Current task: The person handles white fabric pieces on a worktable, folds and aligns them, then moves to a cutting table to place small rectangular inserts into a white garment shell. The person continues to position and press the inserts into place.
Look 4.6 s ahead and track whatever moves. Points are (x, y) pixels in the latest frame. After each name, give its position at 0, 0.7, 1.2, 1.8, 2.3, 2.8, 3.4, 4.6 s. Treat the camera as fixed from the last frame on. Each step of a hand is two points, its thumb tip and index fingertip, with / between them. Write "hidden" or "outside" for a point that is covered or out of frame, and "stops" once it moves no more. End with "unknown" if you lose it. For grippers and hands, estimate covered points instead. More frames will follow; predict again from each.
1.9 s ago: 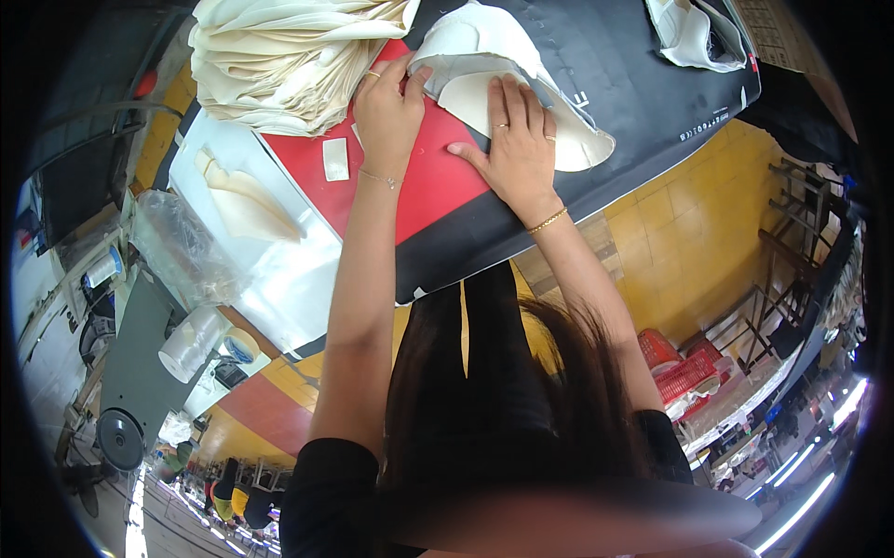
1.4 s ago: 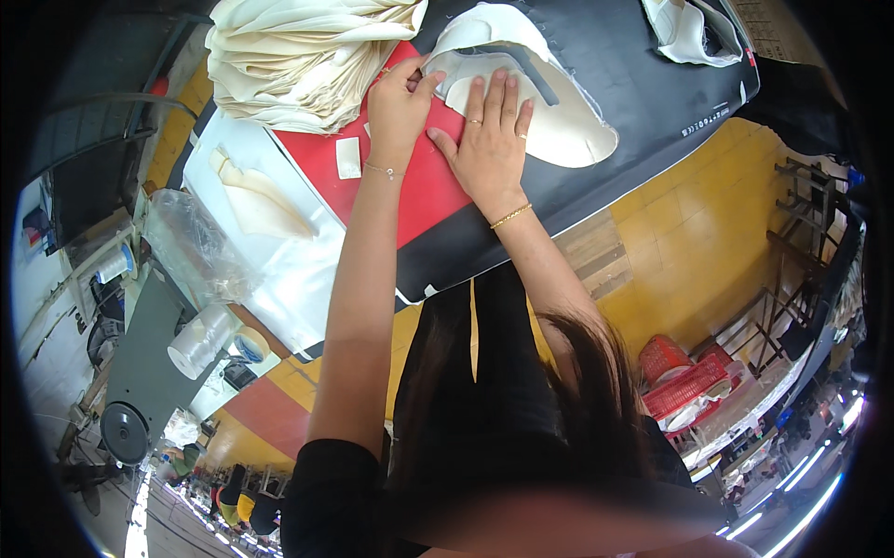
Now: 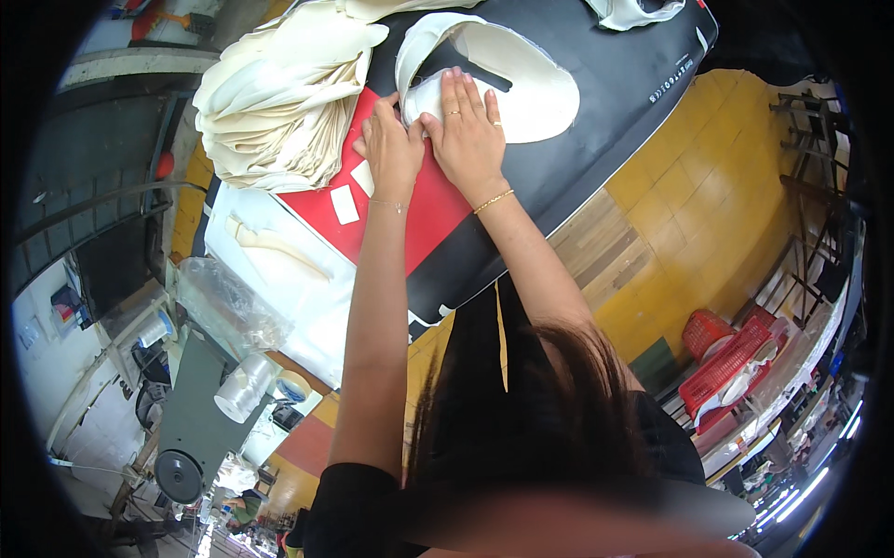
cream fabric shoe upper: (510, 91) (500, 101) (495, 88) (488, 104) (493, 116) (417, 237) (291, 340) (293, 323)
small white rectangular insert: (344, 204) (344, 204) (344, 204) (344, 204) (344, 204) (344, 204) (344, 204) (389, 222)
left hand: (421, 122)/(395, 100) (430, 122)/(401, 99) (421, 113)/(399, 89) (473, 122)/(426, 116) (487, 180)/(460, 156) (379, 312)/(371, 292) (326, 379)/(315, 370) (397, 254)/(377, 232)
right hand: (425, 115)/(450, 74) (547, 163)/(563, 118) (554, 106)/(579, 104) (539, 114)/(557, 116) (565, 78)/(580, 80) (670, 42)/(674, 21) (454, 150)/(445, 142) (398, 250)/(391, 233)

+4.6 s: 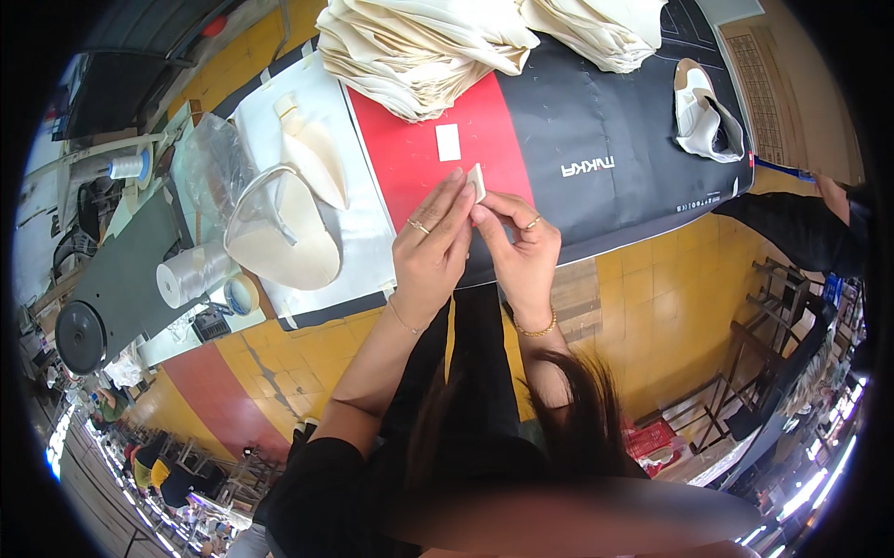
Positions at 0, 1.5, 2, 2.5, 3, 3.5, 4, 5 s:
white shoe upper with tan trim: (703, 114) (703, 114) (703, 114) (703, 114) (703, 114) (703, 114) (703, 114) (712, 175)
small white rectangular insert: (476, 183) (532, 237) (534, 243) (527, 252) (524, 250) (591, 264) (683, 221) hidden
small white rectangular insert: hidden hidden hidden hidden (528, 246) (490, 162) (519, 142) (519, 142)
left hand: (465, 213)/(471, 185) (445, 178)/(442, 160) (517, 263)/(531, 237) (517, 247)/(521, 236) (511, 232)/(515, 231) (480, 167)/(474, 163) (601, 185)/(603, 156) (540, 168)/(534, 152)
right hand: (474, 209)/(477, 193) (555, 242)/(550, 238) (536, 252)/(535, 249) (537, 252)/(537, 250) (531, 250)/(533, 248) (603, 262)/(607, 262) (682, 225)/(692, 218) (714, 203)/(713, 188)

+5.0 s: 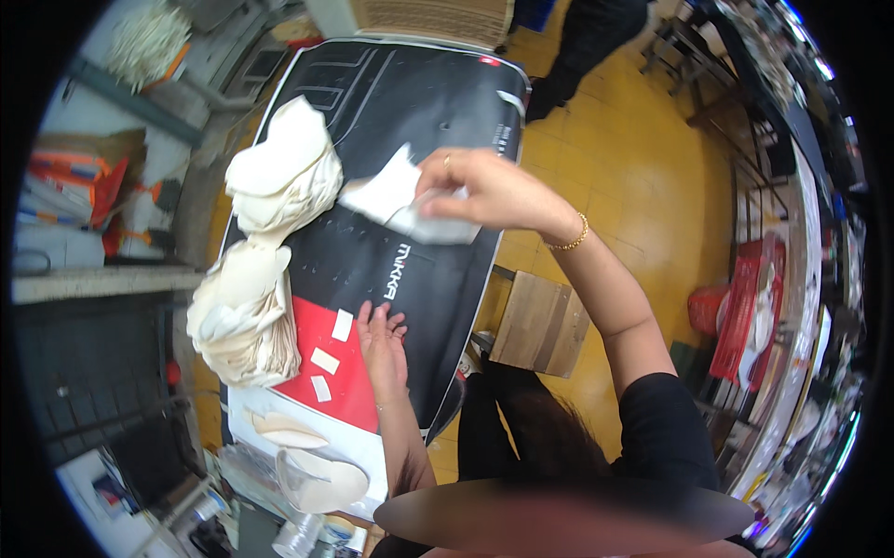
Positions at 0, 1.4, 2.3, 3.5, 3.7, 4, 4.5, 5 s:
white shoe upper with tan trim: (402, 199) (393, 301) (396, 299) (395, 297) (394, 296) (392, 295) (392, 300) (403, 298)
left hand: (376, 314)/(372, 301) (401, 320)/(368, 289) (406, 327)/(362, 288) (397, 324)/(354, 282) (397, 324)/(353, 284) (392, 321)/(351, 284) (395, 327)/(352, 291) (409, 320)/(365, 284)
right hand: (431, 209)/(424, 195) (415, 273)/(419, 252) (398, 266)/(407, 262) (399, 271)/(402, 256) (404, 283)/(391, 267) (411, 292)/(391, 272) (441, 290)/(406, 293) (429, 276)/(399, 265)

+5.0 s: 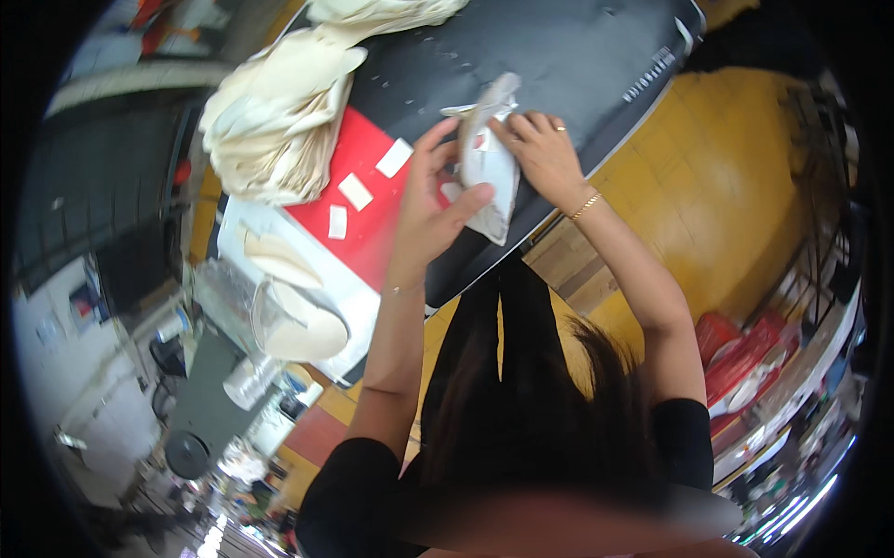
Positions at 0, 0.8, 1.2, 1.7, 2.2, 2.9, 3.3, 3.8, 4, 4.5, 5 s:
white shoe upper with tan trim: (487, 158) (486, 152) (476, 160) (480, 180) (478, 182) (477, 182) (477, 183) (478, 182) (478, 183) (476, 181) (471, 187)
small white rectangular insert: (337, 222) (337, 222) (337, 222) (494, 315) (488, 222) (485, 225) (486, 227) (488, 224) (490, 219) (490, 223) hidden
left hand: (496, 188)/(453, 120) (509, 202)/(471, 152) (460, 188)/(432, 148) (474, 245)/(450, 187) (477, 273)/(453, 216) (483, 275)/(454, 215) (484, 274)/(456, 214) (484, 272)/(454, 212) (484, 273)/(455, 213) (482, 269)/(455, 213) (476, 281)/(449, 225)
right hand: (518, 147)/(491, 119) (387, 259)/(377, 233) (346, 218)/(346, 207) (497, 303)/(495, 297) (487, 206)/(493, 195) (484, 209)/(493, 204) (486, 207)/(481, 191) (482, 197)/(493, 176) (482, 218)/(498, 187) (478, 196)/(485, 178) (482, 222)/(481, 216)

